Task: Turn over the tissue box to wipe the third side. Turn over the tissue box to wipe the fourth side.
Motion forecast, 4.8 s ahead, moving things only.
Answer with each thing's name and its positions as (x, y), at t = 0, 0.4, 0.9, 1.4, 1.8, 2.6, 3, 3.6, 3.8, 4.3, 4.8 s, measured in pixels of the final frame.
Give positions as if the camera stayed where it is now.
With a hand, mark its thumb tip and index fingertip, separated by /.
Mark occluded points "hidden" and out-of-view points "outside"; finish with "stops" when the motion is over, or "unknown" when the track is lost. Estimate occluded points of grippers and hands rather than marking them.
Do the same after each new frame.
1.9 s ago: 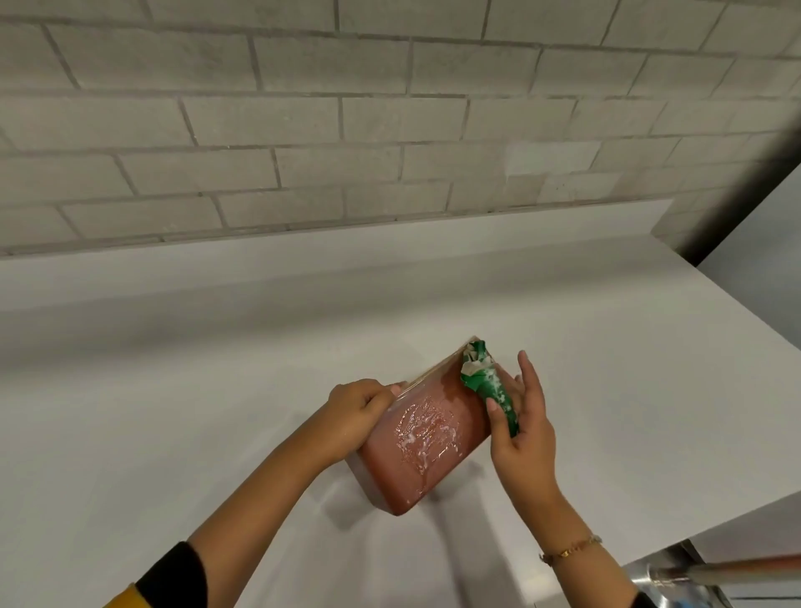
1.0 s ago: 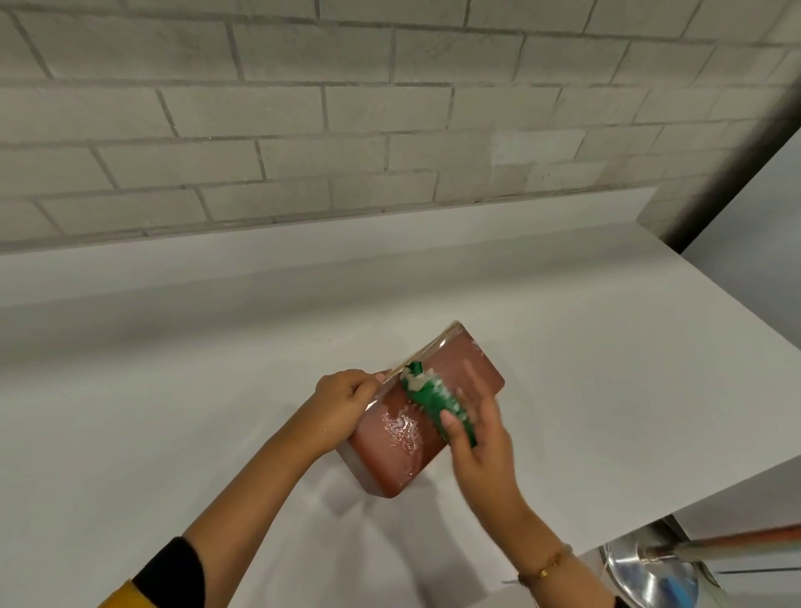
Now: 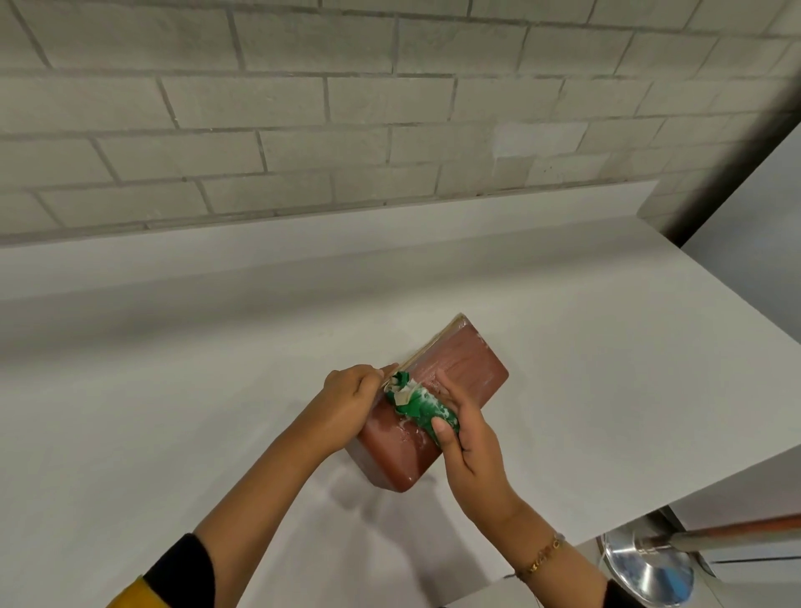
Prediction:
green soapy rag: (422, 406) (408, 423) (426, 462) (509, 425) (522, 386) (427, 461) (493, 468) (580, 473) (577, 448) (612, 441) (573, 417)
left hand: (372, 368)/(373, 400) (372, 365)/(371, 400) (376, 368)/(374, 403) (372, 369)/(371, 399) (373, 369)/(382, 400) (363, 361)/(366, 392) (383, 359)/(408, 363) (461, 334)/(423, 354) (463, 355)/(417, 367) (461, 337)/(446, 357) (412, 373)/(428, 353)
right hand: (436, 411)/(437, 370) (425, 424)/(420, 381) (434, 450)/(422, 414) (520, 393)/(522, 363) (513, 392)/(560, 339) (423, 474)/(453, 391) (494, 484)/(484, 418) (565, 505)/(589, 412) (572, 452)/(614, 422) (607, 415)/(623, 409) (583, 403)/(590, 398)

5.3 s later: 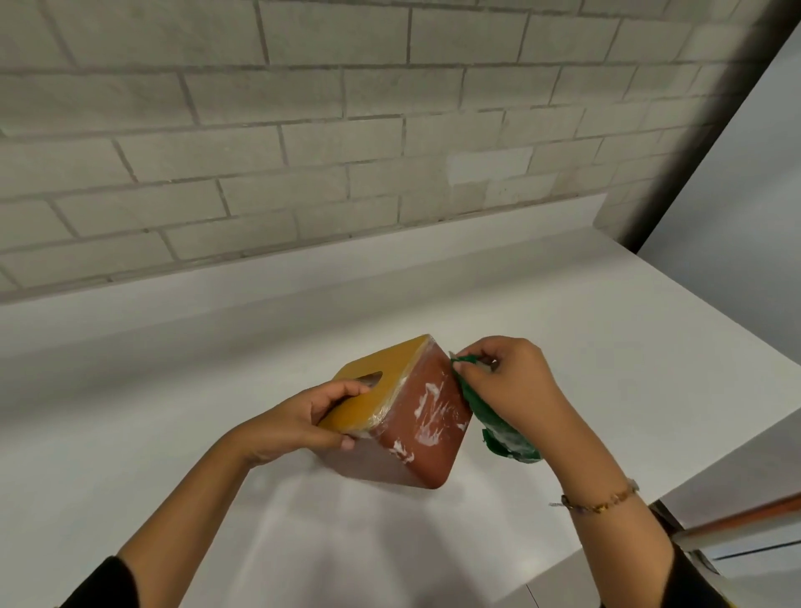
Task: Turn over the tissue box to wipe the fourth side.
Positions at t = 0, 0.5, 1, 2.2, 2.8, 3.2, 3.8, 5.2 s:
brown tissue box with yellow lid: (394, 412) (369, 400) (357, 403) stops
green soapy rag: (494, 416) (446, 394) (431, 392) (420, 403) (372, 391) (437, 401) (392, 393) (379, 389)
left hand: (359, 445)/(382, 395) (364, 409)/(359, 392) (335, 390)/(350, 384) stops
right hand: (459, 358)/(451, 360) (420, 346)/(407, 347) (420, 380)/(401, 344) (403, 365)/(393, 340) (366, 381)/(338, 372) (430, 356)/(408, 338) (385, 382)/(360, 368) (365, 373)/(342, 376)

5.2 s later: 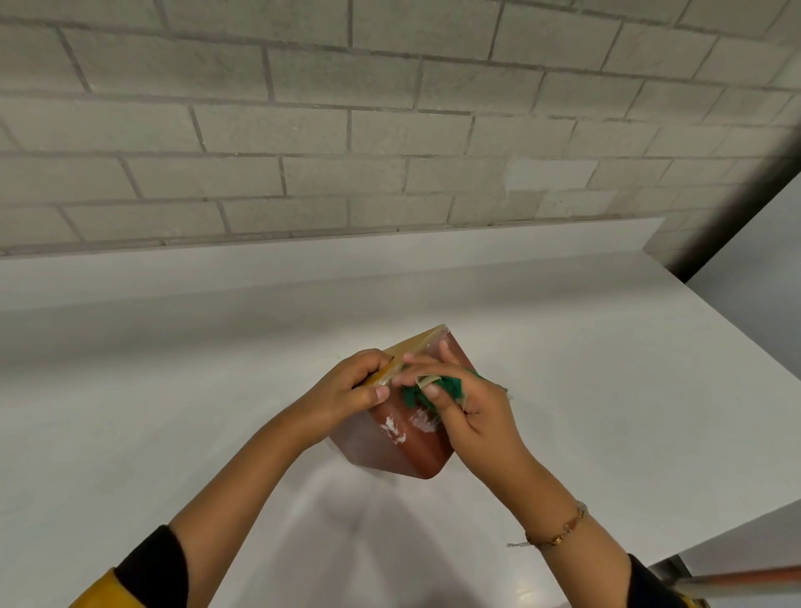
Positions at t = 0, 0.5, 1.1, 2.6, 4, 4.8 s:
brown tissue box with yellow lid: (403, 406) (407, 407) (406, 405) (388, 374) (406, 376) (405, 374)
green soapy rag: (434, 394) (467, 387) (472, 374) (464, 426) (481, 464) (508, 429)
left hand: (391, 386)/(395, 383) (395, 387)/(401, 382) (393, 385)/(401, 379) (433, 356)/(405, 368) (403, 324)/(412, 339) (438, 351)/(404, 381)
right hand: (423, 376)/(398, 375) (463, 376)/(449, 355) (472, 359)/(455, 336) (476, 361)/(452, 353) (492, 460)/(479, 443) (512, 373)/(501, 366)

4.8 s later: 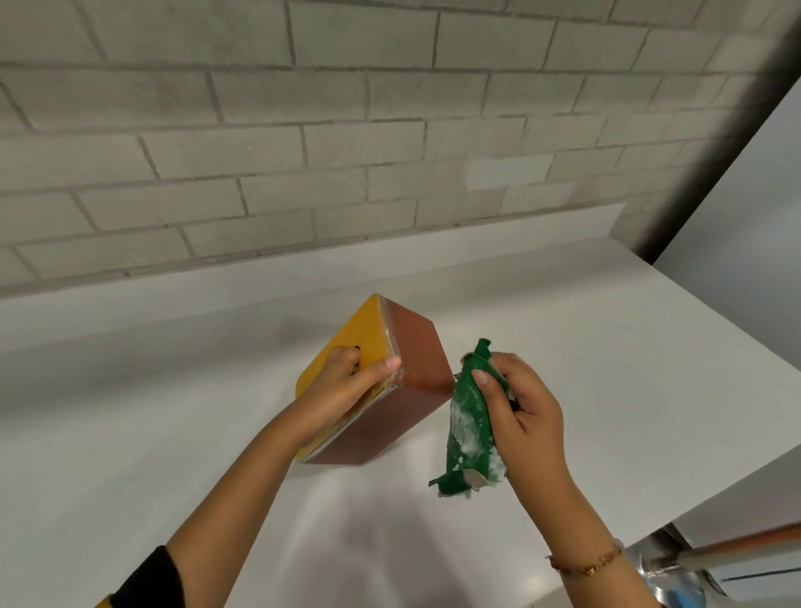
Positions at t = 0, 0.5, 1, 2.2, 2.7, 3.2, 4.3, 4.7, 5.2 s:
brown tissue box with yellow lid: (373, 381) (369, 386) (370, 378) (365, 389) (370, 384) (369, 407) (375, 419) (370, 402) (326, 357)
green soapy rag: (472, 424) (462, 415) (429, 472) (422, 443) (412, 457) (474, 426) (477, 433) (422, 486) (463, 427)
left hand: (401, 355)/(375, 388) (397, 366)/(370, 383) (369, 336)/(380, 356) (363, 342)/(379, 361) (359, 338)/(377, 368) (364, 394)/(355, 400) (296, 464)/(347, 425) (307, 450)/(347, 411) (365, 380)/(332, 374)
right hand: (472, 369)/(459, 363) (437, 351)/(429, 361) (411, 421)/(391, 421) (428, 409)/(415, 396) (406, 423)/(395, 411) (477, 373)/(466, 362) (471, 379)/(450, 370) (407, 425)/(383, 418) (462, 379)/(448, 363)

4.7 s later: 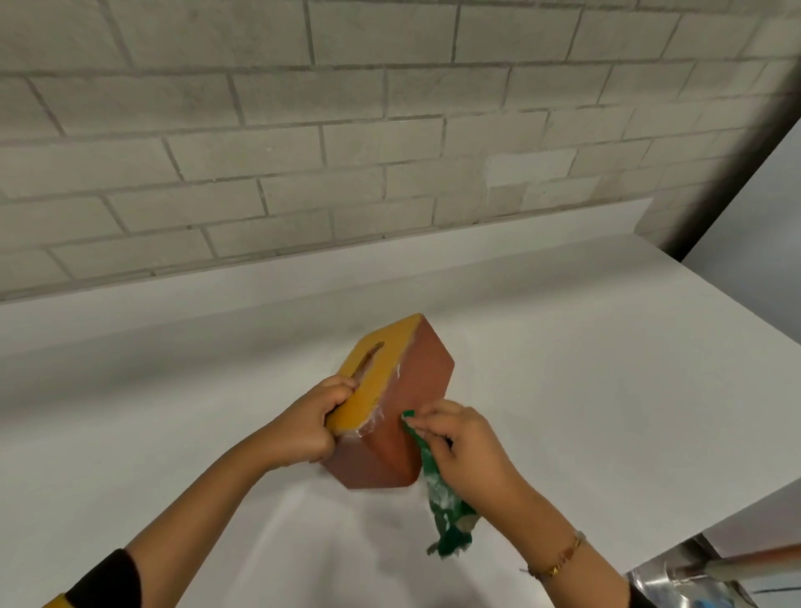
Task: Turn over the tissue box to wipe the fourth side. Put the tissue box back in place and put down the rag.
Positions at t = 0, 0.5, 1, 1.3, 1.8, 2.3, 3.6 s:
brown tissue box with yellow lid: (388, 401) (344, 355) (346, 319) (350, 304) (361, 301) (383, 295) (383, 295)
green soapy rag: (442, 489) (484, 430) (530, 408) (537, 379) (497, 360) (262, 415) outside
left hand: (326, 450)/(366, 411) (383, 380)/(351, 374) (422, 308)/(383, 310) (431, 286)/(383, 287) (393, 276)/(395, 282) (111, 368)/(131, 367) outside
right hand: (426, 426)/(402, 419) (483, 381)/(468, 365) (541, 369)/(539, 354) (545, 345)/(543, 333) (509, 329)/(505, 333) (288, 369)/(279, 374) outside

